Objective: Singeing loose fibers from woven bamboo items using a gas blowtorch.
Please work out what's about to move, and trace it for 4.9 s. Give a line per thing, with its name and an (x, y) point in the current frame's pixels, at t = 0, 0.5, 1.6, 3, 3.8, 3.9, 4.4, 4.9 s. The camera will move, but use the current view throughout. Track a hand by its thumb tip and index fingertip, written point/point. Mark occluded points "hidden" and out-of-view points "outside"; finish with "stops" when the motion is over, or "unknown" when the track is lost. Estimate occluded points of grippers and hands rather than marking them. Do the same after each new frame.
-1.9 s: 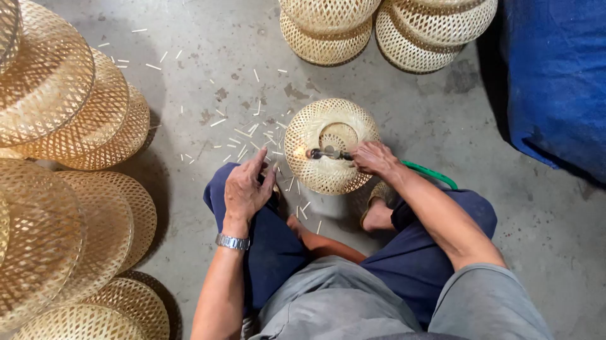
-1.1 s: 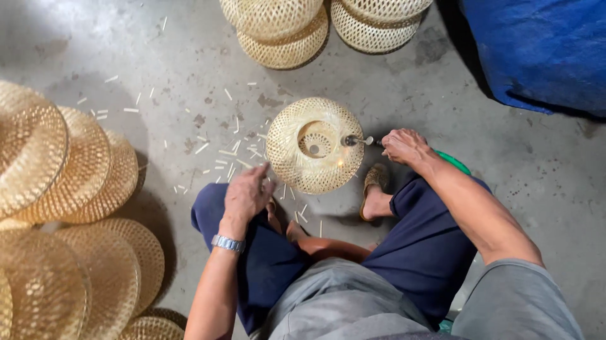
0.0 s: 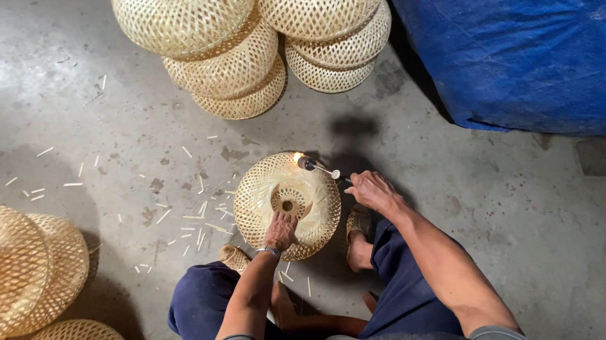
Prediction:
woven bamboo lampshade: (287, 205) (282, 187) (263, 207) (322, 133) (439, 208) (443, 206) (423, 213) (411, 250)
gas blowtorch with green hose: (331, 173) (353, 176) (535, 266) (514, 326) outside outside outside (511, 318)
left hand: (300, 243)/(294, 218) (308, 212)/(303, 206) (316, 283)/(319, 253) (298, 299)/(300, 284) outside outside/(356, 338) outside/(352, 332) outside
right hand: (348, 189)/(360, 186) (389, 203)/(397, 193) (565, 319)/(596, 309) outside/(602, 329) outside outside outside outside

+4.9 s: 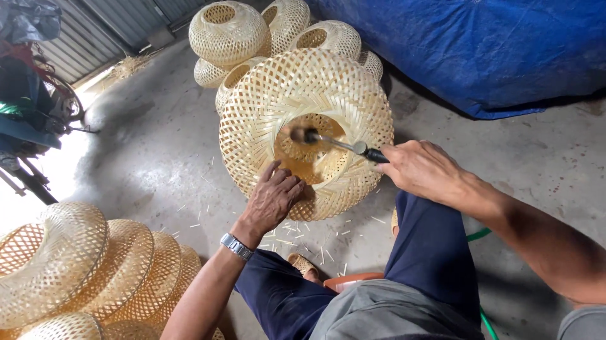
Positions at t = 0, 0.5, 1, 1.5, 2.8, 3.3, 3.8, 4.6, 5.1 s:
woven bamboo lampshade: (306, 134) (287, 148) (288, 148) (305, 169) (263, 139) (251, 139) (264, 130) (273, 120) (277, 125)
gas blowtorch with green hose: (347, 145) (348, 152) (340, 167) (332, 161) (314, 140) (302, 143) (329, 145) (313, 154) (329, 163)
left hand: (297, 194)/(303, 182) (301, 197)/(305, 184) (303, 198)/(308, 188) (322, 202)/(318, 194) (309, 193)/(305, 185) (294, 192)/(290, 189) (291, 193)/(290, 183) (289, 191)/(291, 181) (295, 193)/(295, 188)
right hand: (380, 168)/(394, 164) (376, 172)/(391, 168) (368, 184)/(381, 178) (361, 182)/(361, 161) (333, 150)/(339, 141) (330, 155)/(341, 150) (349, 159)/(356, 144) (345, 168)/(351, 151) (356, 177)/(372, 166)

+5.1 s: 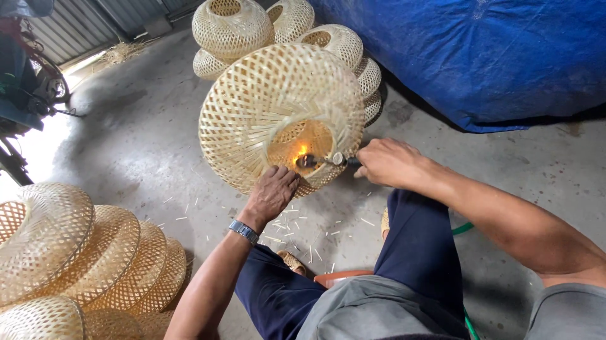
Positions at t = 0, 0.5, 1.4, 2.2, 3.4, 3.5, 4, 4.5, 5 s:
woven bamboo lampshade: (281, 119) (309, 131) (273, 152) (283, 146) (301, 142) (300, 141) (295, 149) (306, 153) (272, 153)
gas blowtorch with green hose: (331, 160) (330, 162) (340, 146) (334, 161) (336, 168) (333, 177) (345, 164) (342, 180) (419, 164)
left hand: (295, 188)/(294, 183) (305, 204)/(309, 191) (327, 190)/(320, 188) (308, 204)/(303, 203) (299, 210)/(310, 194) (300, 209)/(312, 192) (306, 211)/(315, 195) (309, 216)/(314, 205) (290, 212)/(292, 197)
right hand: (357, 175)/(373, 166) (362, 178)/(352, 173) (363, 172)/(368, 153) (356, 176)/(368, 165) (361, 185)/(368, 176) (360, 192)/(361, 178) (370, 184)/(379, 177) (374, 197)/(365, 185) (455, 206)/(446, 203)

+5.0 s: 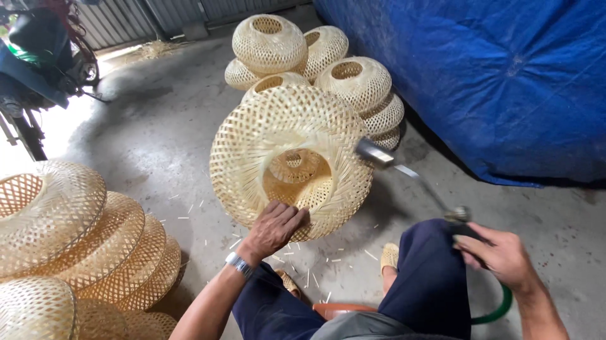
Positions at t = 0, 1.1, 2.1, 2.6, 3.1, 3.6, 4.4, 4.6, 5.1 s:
woven bamboo lampshade: (292, 162) (266, 161) (255, 155) (263, 150) (256, 144) (257, 136) (250, 135) (255, 132) (248, 152)
gas blowtorch with green hose: (434, 195) (395, 223) (387, 227) (392, 219) (392, 225) (391, 223) (391, 216) (398, 217) (402, 201)
left hand: (301, 224)/(305, 208) (235, 164)/(245, 154) (217, 172)/(228, 153) (209, 165)/(238, 149) (215, 159)/(232, 141) (203, 150)/(230, 134) (225, 163)/(240, 150) (251, 164)/(251, 145) (289, 171)/(279, 146)
right hand: (466, 241)/(456, 237) (415, 260)/(422, 245) (408, 262)/(406, 250) (415, 259)/(417, 242) (419, 260)/(418, 251) (419, 263)/(417, 247) (422, 261)/(420, 247) (423, 259)/(424, 261) (427, 248)/(421, 237)

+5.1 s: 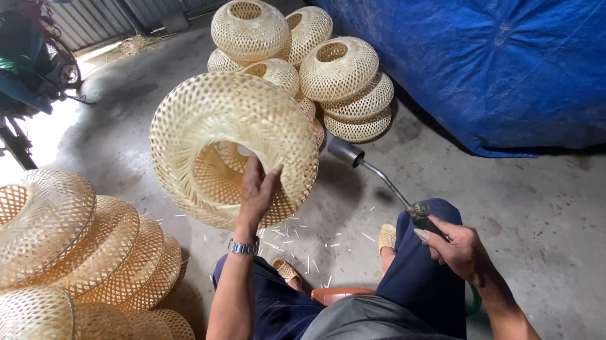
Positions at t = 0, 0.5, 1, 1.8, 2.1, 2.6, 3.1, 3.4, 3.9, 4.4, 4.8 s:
woven bamboo lampshade: (235, 150) (247, 150) (250, 155) (260, 190) (254, 174) (278, 189) (276, 180) (271, 189) (282, 175) (265, 159) (242, 141)
gas blowtorch with green hose: (395, 189) (375, 190) (388, 186) (392, 205) (379, 206) (392, 200) (400, 194) (403, 204) (406, 208) (398, 222) (392, 213)
left hand: (279, 167)/(266, 142) (294, 183)/(288, 176) (293, 189)/(289, 183) (243, 162)/(246, 160) (259, 156)/(261, 161) (256, 163)/(266, 163) (251, 170)/(265, 163) (242, 175)/(252, 164) (235, 167)/(258, 160) (227, 166)/(247, 150) (208, 164)/(223, 141)
right hand: (423, 235)/(417, 224) (406, 230)/(407, 209) (414, 228)/(416, 208) (418, 244)/(424, 226) (406, 244)/(410, 225) (413, 239)/(417, 222) (417, 233)/(419, 218) (423, 240)/(421, 231) (432, 242)/(431, 249) (431, 253)/(428, 253) (420, 247)/(419, 250)

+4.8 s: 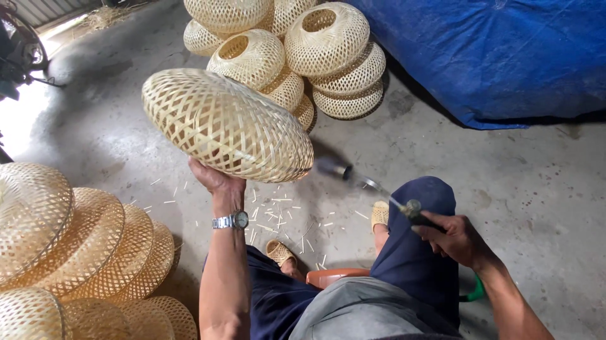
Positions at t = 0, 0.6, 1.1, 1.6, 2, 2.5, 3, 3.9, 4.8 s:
woven bamboo lampshade: (228, 125) (236, 132) (227, 135) (237, 142) (256, 181) (299, 206) (266, 182) (244, 164) (247, 165)
gas blowtorch with green hose: (388, 195) (385, 188) (377, 201) (385, 182) (391, 183) (380, 201) (371, 206) (397, 186) (377, 204)
left hand: (192, 151)/(207, 125) (187, 145)/(216, 121) (193, 158)/(203, 138) (242, 161)/(229, 141) (288, 180)/(267, 156) (310, 203)/(308, 203) (302, 199)/(292, 195) (249, 179)/(255, 178) (205, 171)/(222, 158)
right hand: (417, 229)/(415, 232) (415, 225)/(415, 209) (410, 235)/(402, 220) (416, 223)/(413, 206) (419, 221)/(422, 203) (411, 233)/(415, 214) (404, 235)/(401, 220) (429, 230)/(434, 210) (412, 233)/(405, 226)

